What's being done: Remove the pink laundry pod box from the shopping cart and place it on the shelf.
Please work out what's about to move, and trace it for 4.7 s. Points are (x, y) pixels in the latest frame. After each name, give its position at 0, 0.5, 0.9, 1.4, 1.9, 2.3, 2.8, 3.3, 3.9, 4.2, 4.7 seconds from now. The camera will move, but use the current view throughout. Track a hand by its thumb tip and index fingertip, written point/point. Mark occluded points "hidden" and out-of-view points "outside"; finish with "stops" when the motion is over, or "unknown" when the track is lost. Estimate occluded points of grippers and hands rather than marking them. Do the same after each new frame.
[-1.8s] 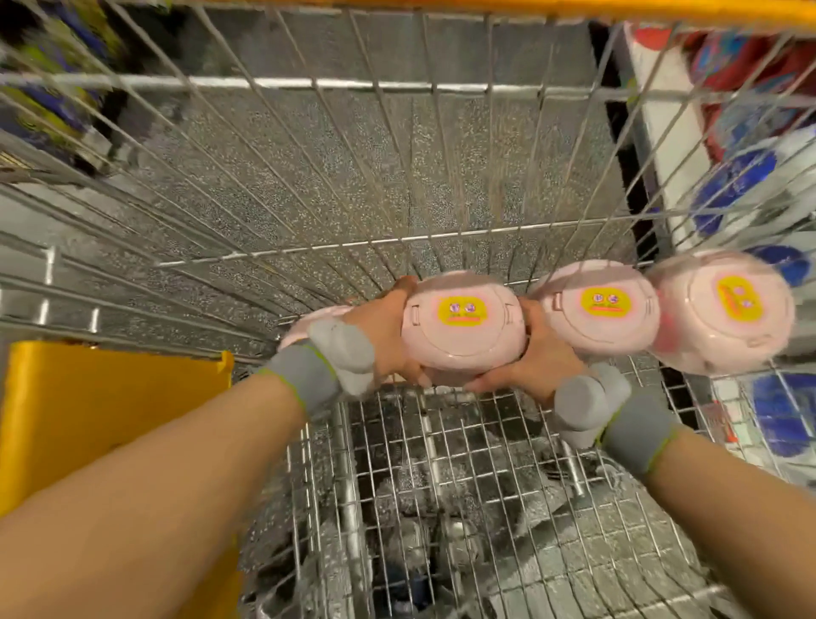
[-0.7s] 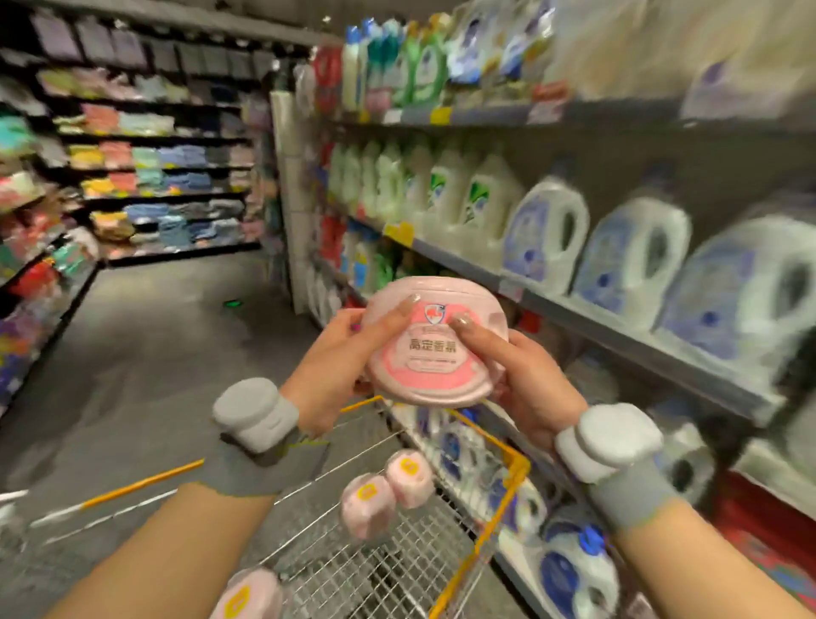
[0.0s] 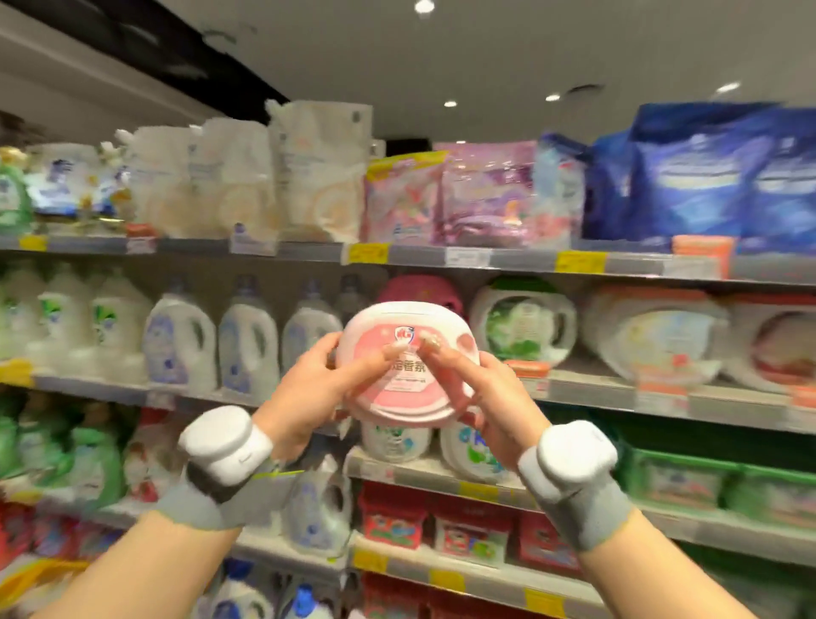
pink laundry pod box: (408, 364) (790, 362) outside outside outside outside outside (815, 237) (802, 239) stops
left hand: (398, 353)/(381, 345) outside/(753, 333) outside outside outside outside outside outside outside outside outside
right hand: (418, 351)/(421, 352) outside/(803, 354) outside outside outside outside outside outside outside outside outside

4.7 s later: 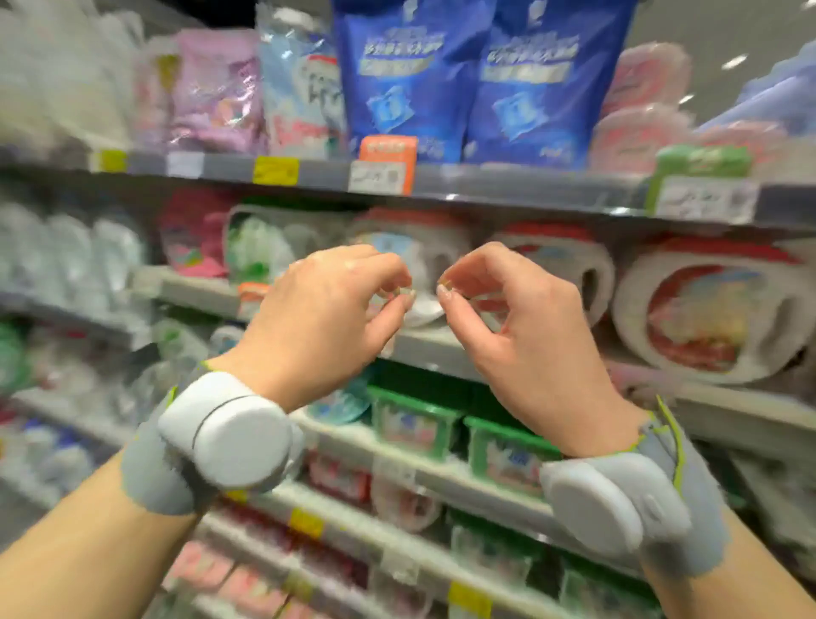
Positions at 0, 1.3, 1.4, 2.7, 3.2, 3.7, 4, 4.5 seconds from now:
left hand: (420, 290)/(413, 290) outside outside outside outside outside outside outside
right hand: (447, 287)/(450, 285) outside outside outside outside outside outside outside

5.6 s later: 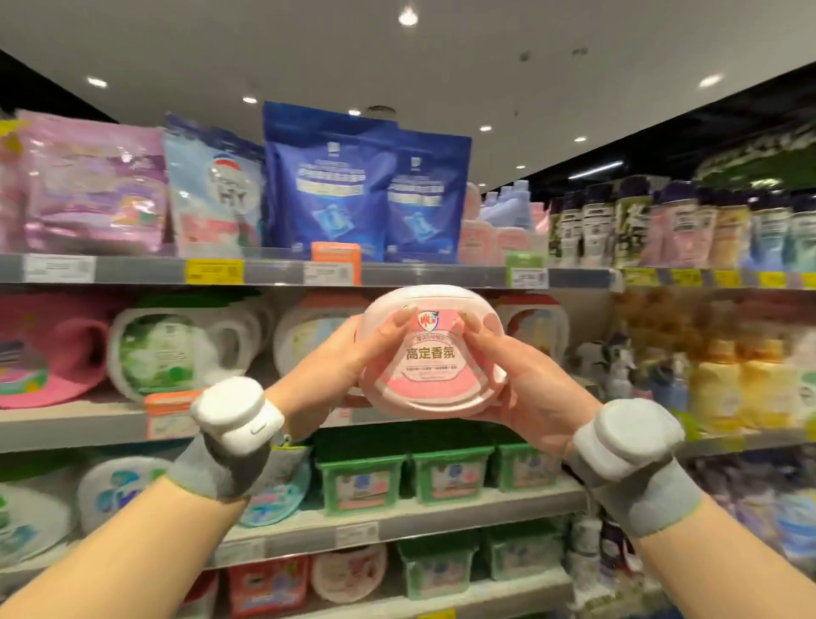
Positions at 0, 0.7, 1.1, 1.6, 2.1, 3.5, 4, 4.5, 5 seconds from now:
pink laundry pod box: (431, 352) (565, 226) (562, 198) (537, 238) (530, 243) (572, 257) hidden hidden hidden
left hand: (408, 314)/(420, 314) (570, 198)/(549, 218) (573, 180)/(546, 192) (539, 231)/(514, 239) (532, 241)/(528, 224) (507, 266)/(502, 263) (368, 498)/(360, 490) unknown
right hand: (458, 323)/(430, 336) (601, 210)/(574, 225) (585, 198)/(569, 203) (552, 238)/(540, 240) (538, 245)/(532, 223) (520, 259)/(520, 257) (404, 467)/(397, 459) outside unknown

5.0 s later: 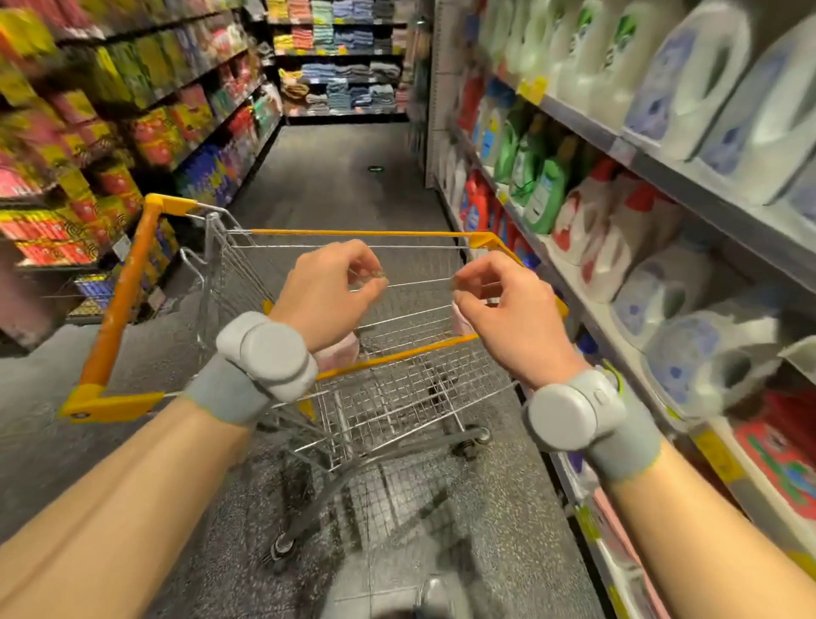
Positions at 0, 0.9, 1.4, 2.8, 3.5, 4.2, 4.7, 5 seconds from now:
pink laundry pod box: (337, 352) (337, 352) (340, 348) (418, 212) (690, 102) hidden hidden hidden
left hand: (383, 282)/(381, 279) (341, 324)/(326, 304) (341, 361)/(323, 332) (414, 189)/(417, 205) (691, 67)/(692, 84) unknown
right hand: (457, 294)/(454, 283) (367, 304)/(366, 298) (356, 347)/(357, 336) (424, 211)/(416, 210) (704, 96)/(683, 105) unknown

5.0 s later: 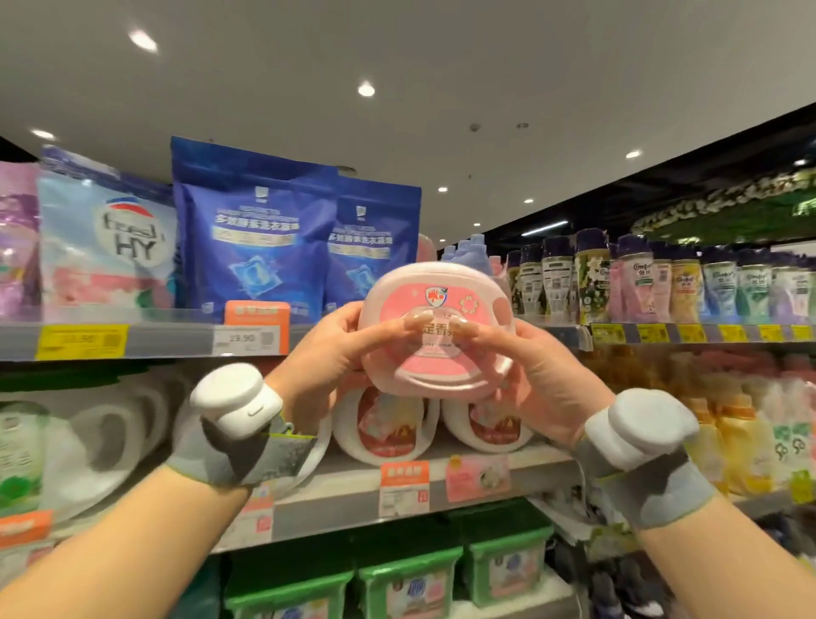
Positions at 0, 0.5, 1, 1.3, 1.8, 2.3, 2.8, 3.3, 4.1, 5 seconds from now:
pink laundry pod box: (437, 332) (476, 249) (453, 283) (447, 298) stops
left hand: (430, 328)/(414, 314) (470, 247)/(458, 233) (463, 283)/(451, 254) (458, 304)/(440, 278) (451, 295)/(445, 267) (426, 292)/(426, 284) (118, 537)/(105, 532) unknown
right hand: (463, 332)/(446, 322) (499, 248)/(487, 248) (477, 285)/(463, 284) (468, 305)/(454, 285) (460, 305)/(453, 273) (457, 278)/(460, 269) (176, 512)/(178, 498) unknown

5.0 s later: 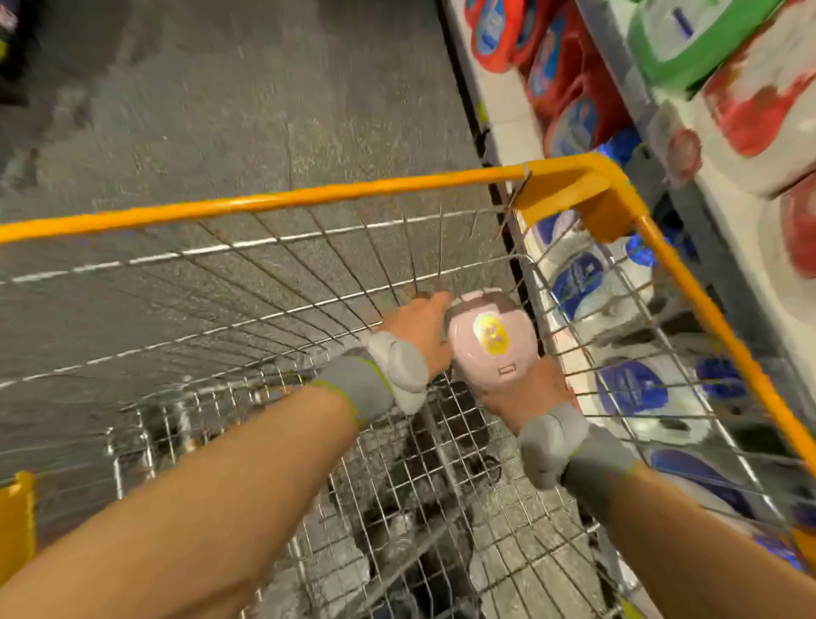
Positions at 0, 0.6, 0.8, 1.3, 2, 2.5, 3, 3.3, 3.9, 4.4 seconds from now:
pink laundry pod box: (491, 340) (494, 340) (471, 362) (454, 381) hidden hidden hidden hidden hidden hidden
left hand: (451, 341)/(447, 293) (477, 355)/(466, 296) (454, 379)/(448, 316) (462, 383)/(408, 328) unknown
right hand: (468, 407)/(524, 369) (480, 391)/(527, 358) (461, 418)/(497, 372) (520, 432)/(486, 388) unknown

